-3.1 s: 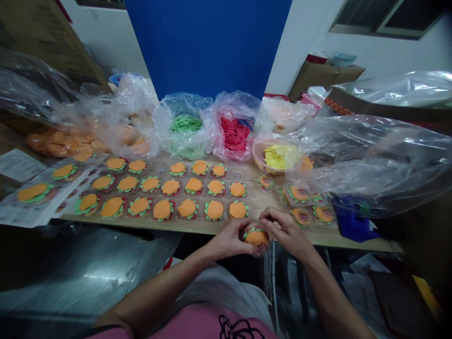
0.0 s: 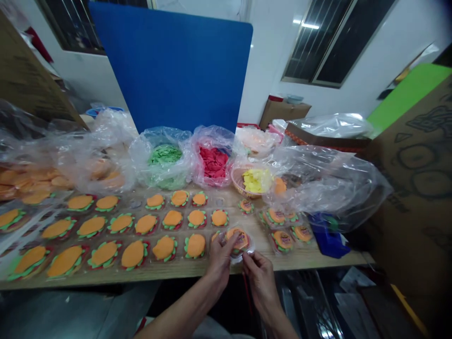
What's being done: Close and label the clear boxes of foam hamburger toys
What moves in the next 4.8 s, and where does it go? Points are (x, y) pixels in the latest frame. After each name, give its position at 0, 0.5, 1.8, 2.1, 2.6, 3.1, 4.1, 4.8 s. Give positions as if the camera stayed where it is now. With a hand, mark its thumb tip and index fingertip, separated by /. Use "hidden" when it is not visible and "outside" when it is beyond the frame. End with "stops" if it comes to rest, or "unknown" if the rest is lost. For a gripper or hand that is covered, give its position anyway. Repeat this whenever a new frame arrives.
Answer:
clear box with foam hamburger: (237, 240) (251, 201) stops
clear box with foam hamburger: (220, 218) (220, 218) (218, 220) (219, 211) (215, 232) (212, 239) (224, 244) (236, 265)
left hand: (238, 232)/(235, 233) (213, 232)/(212, 242) (206, 230)/(204, 239) (203, 227)/(202, 236) (198, 216)/(216, 221) unknown
right hand: (244, 253)/(243, 259) (249, 208)/(249, 212) (227, 201)/(225, 199) (231, 196)/(231, 196) (226, 213)/(231, 214) (228, 232)/(217, 217) (241, 237)/(238, 231) (240, 240)/(241, 246)

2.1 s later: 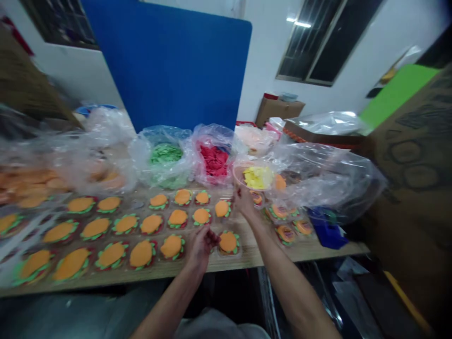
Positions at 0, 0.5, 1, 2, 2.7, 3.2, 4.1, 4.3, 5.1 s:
clear box with foam hamburger: (222, 209) (221, 230) (219, 237) (232, 241) (246, 260) (247, 267) (249, 280) (247, 281) (250, 274)
left hand: (210, 225)/(209, 233) (205, 214)/(223, 219) unknown
right hand: (235, 193)/(234, 194) (231, 210)/(236, 211) (236, 228)/(224, 214) (248, 233)/(245, 227) (248, 235)/(249, 241) (246, 246)/(250, 250) (240, 261)/(243, 262) (239, 259)/(243, 262) (247, 257)/(250, 260)

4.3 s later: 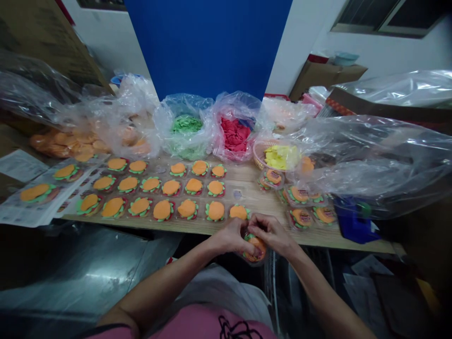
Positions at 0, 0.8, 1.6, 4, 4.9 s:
clear box with foam hamburger: (254, 249) (257, 244) (251, 258) (256, 212) (243, 208)
left hand: (258, 253)/(256, 240) (263, 254)/(259, 241) (252, 262)/(249, 248) (257, 203)/(255, 201) (243, 203)/(242, 198)

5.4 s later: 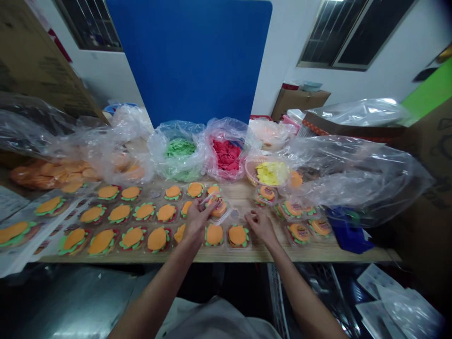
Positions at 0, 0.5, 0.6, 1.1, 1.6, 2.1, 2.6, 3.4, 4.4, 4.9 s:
clear box with foam hamburger: (217, 206) (239, 192) (242, 190) (238, 190) stops
clear box with foam hamburger: (237, 235) (251, 248) (252, 249) (251, 247) (239, 237) (236, 237) (228, 230) (218, 228) (244, 254) (247, 263)
right hand: (247, 217)/(247, 216) (256, 226)/(258, 229) (257, 226)/(260, 229) (259, 229)/(262, 230) (258, 244)/(254, 228) (241, 255)/(244, 230) (250, 243)/(240, 233) (231, 233)/(223, 212) (244, 233)/(248, 239) (242, 242)/(246, 246)

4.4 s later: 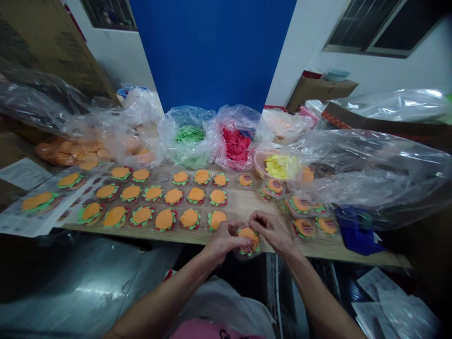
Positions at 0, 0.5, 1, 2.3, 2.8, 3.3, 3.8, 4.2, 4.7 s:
clear box with foam hamburger: (247, 240) (250, 250) (246, 245) (247, 261) (247, 264) (246, 255) (242, 268) stops
left hand: (253, 243)/(250, 230) (255, 253)/(251, 243) (254, 250)/(250, 241) (253, 266)/(250, 253) (253, 267)/(250, 256) (254, 256)/(247, 247) (252, 270)/(238, 261) (247, 268)/(245, 263) unknown
right hand: (249, 222)/(252, 227) (246, 230)/(249, 234) (250, 229)/(253, 234) (244, 239)/(248, 244) (247, 241)/(251, 247) (256, 238)/(256, 243) (253, 249)/(254, 258) (261, 262)/(252, 247) (244, 285)/(242, 257)

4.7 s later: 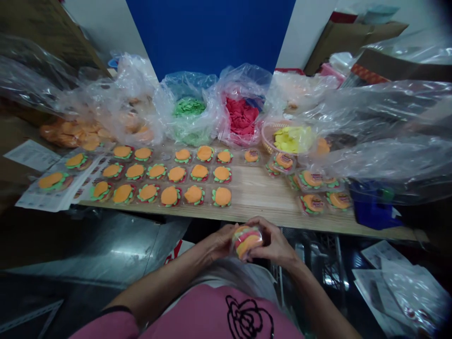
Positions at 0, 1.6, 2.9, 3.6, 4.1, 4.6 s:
clear box with foam hamburger: (247, 242) (249, 233) (258, 197) (253, 194) (253, 196) (248, 169)
right hand: (247, 254)/(245, 230) (314, 226)/(307, 223) (388, 226)/(386, 230) (263, 202)/(263, 209) (265, 203)/(265, 215) (253, 177)/(254, 183)

